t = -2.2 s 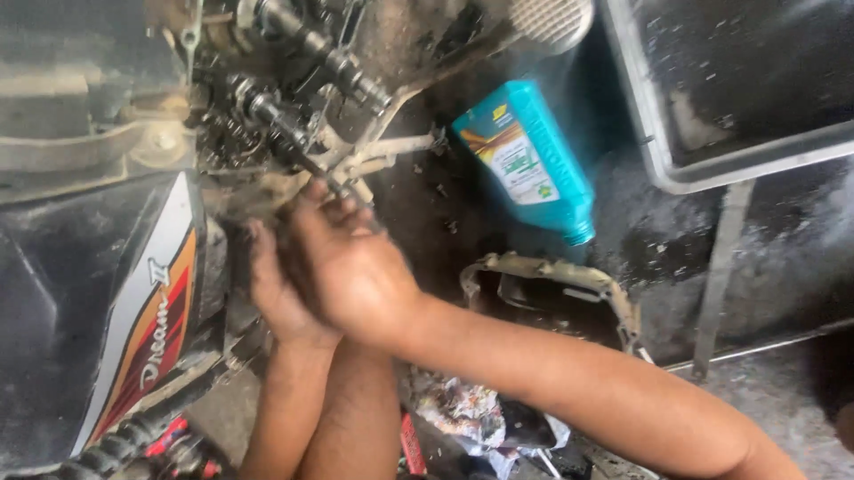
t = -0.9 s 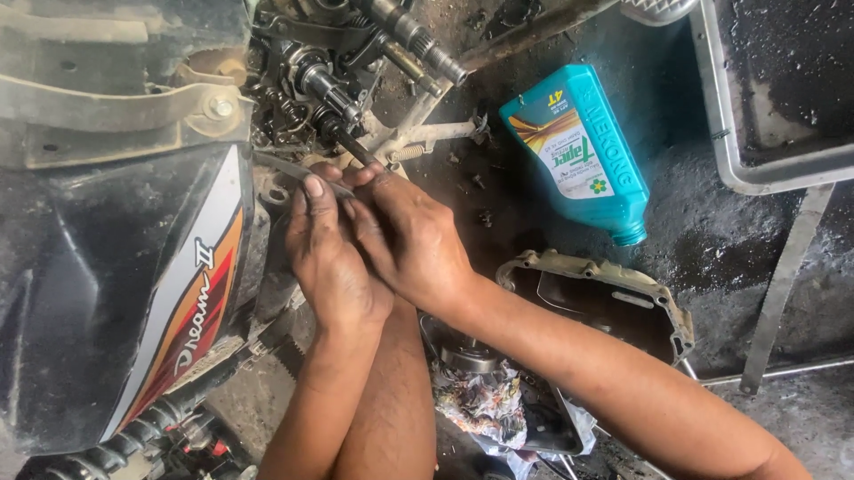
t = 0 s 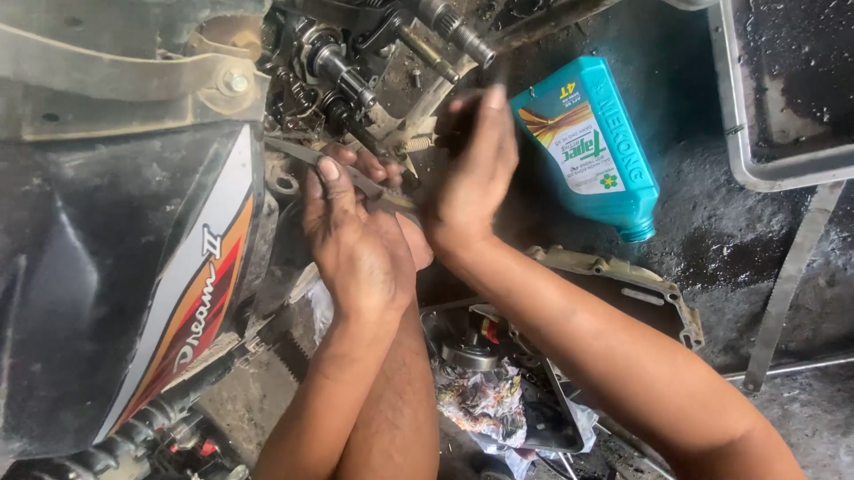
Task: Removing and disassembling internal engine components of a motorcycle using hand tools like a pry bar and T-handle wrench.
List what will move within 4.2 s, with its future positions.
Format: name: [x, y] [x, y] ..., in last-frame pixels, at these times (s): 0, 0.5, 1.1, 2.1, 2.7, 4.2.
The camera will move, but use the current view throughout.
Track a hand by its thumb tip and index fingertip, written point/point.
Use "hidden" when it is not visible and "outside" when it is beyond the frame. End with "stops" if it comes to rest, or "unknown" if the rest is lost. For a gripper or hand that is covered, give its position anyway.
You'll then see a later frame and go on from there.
flat metal knife-like pry blade: [350, 175] [351, 168] [351, 167] [351, 165] [350, 155] [346, 156]
left hand: [322, 163]/[349, 164] [325, 153]/[347, 152] [321, 155]/[351, 159] [323, 153]/[346, 155] [324, 145]/[346, 146] [315, 151]/[341, 145]
right hand: [503, 94]/[454, 112] [503, 87]/[458, 117] [479, 74]/[451, 111] [466, 75]/[443, 112] [464, 69]/[441, 93] [714, 343]/[709, 347]

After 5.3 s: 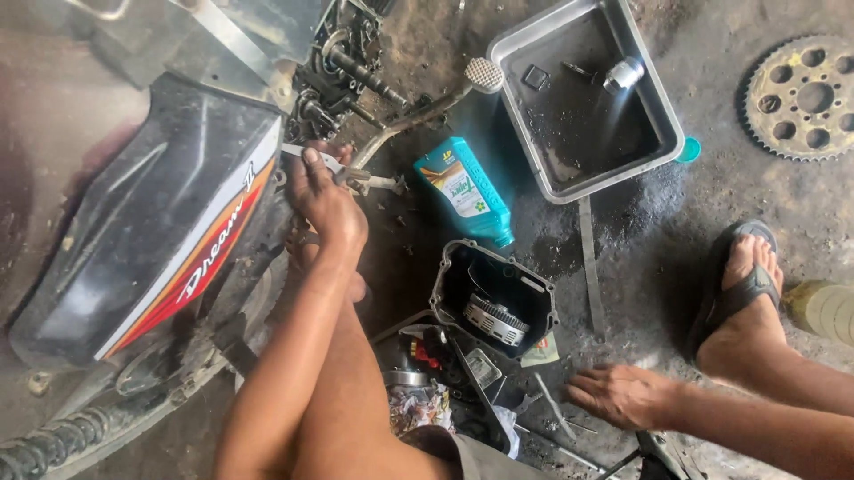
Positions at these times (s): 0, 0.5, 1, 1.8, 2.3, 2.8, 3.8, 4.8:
flat metal knife-like pry blade: [324, 160] [327, 161] [326, 155] [328, 153] [330, 151] [329, 155] [336, 147] [343, 153]
steel T-handle wrench: [574, 397] [430, 237] [401, 207] [402, 205] [396, 198] [405, 203] [411, 196] [418, 183]
left hand: [304, 152]/[322, 144] [310, 155]/[324, 150] [312, 152]/[330, 152] [312, 146]/[330, 149] [314, 143]/[332, 147] [313, 147]/[325, 151] [324, 139]/[335, 147] [332, 148]/[337, 152]
right hand: [580, 407]/[580, 400] [431, 256]/[418, 236] [393, 232]/[384, 239] [391, 229]/[378, 218] [387, 228]/[371, 214] [395, 234]/[385, 217] [401, 231]/[396, 213] [400, 225]/[403, 211]

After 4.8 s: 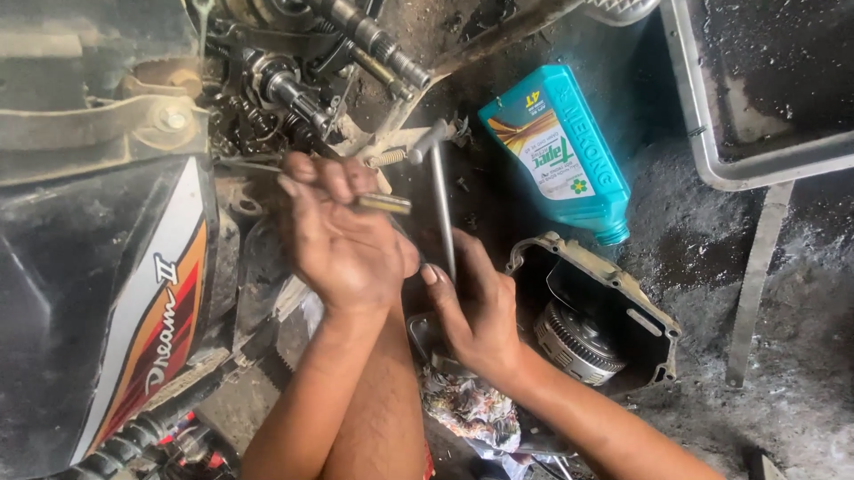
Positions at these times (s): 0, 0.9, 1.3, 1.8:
flat metal knife-like pry blade: [320, 187] [339, 253] [428, 208] [345, 206]
steel T-handle wrench: [446, 240] [347, 229] [533, 221] [428, 232]
left hand: [295, 186]/[312, 184] [274, 215]/[271, 221] [393, 195]/[429, 196] [305, 199]/[345, 189]
right hand: [429, 271]/[439, 236] [365, 269]/[379, 270] [472, 249]/[486, 234] [397, 255]/[425, 270]

